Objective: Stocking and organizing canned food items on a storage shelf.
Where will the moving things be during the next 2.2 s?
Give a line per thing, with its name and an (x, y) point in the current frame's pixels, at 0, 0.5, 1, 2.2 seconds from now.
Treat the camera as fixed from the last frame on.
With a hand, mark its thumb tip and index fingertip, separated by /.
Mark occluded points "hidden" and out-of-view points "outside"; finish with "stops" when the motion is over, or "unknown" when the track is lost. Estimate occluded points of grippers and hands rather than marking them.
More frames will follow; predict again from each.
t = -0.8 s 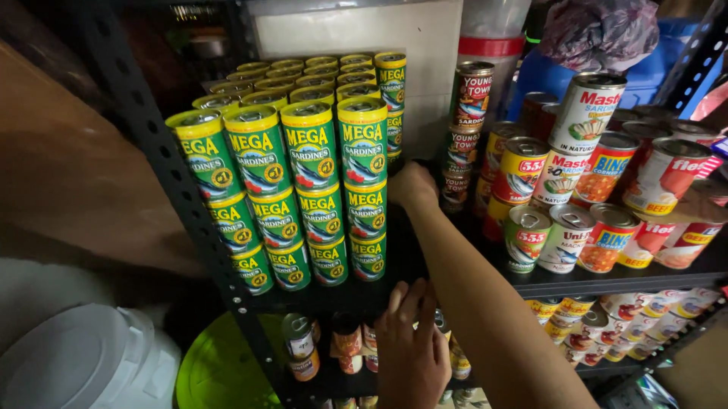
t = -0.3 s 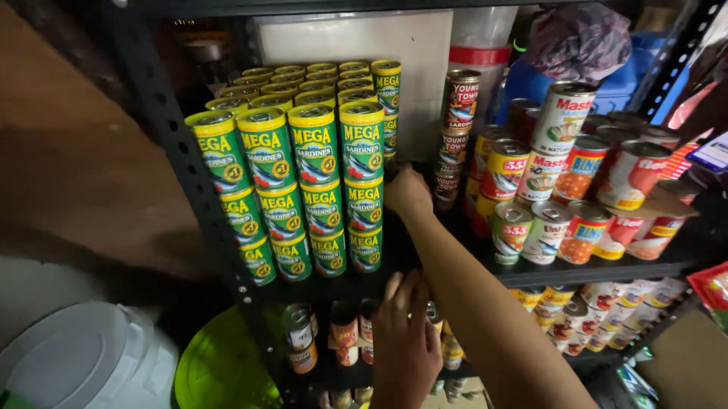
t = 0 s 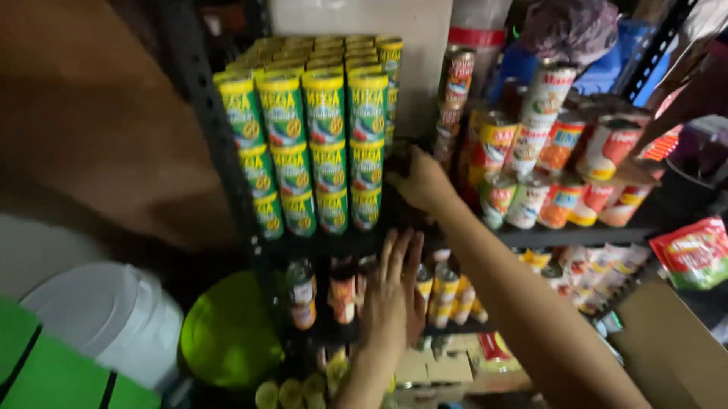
brown cleaning cloth: (399, 159) (428, 382) outside outside
left hand: (416, 292)/(414, 236) outside outside outside
right hand: (390, 176)/(403, 153) (442, 356)/(434, 342) outside outside

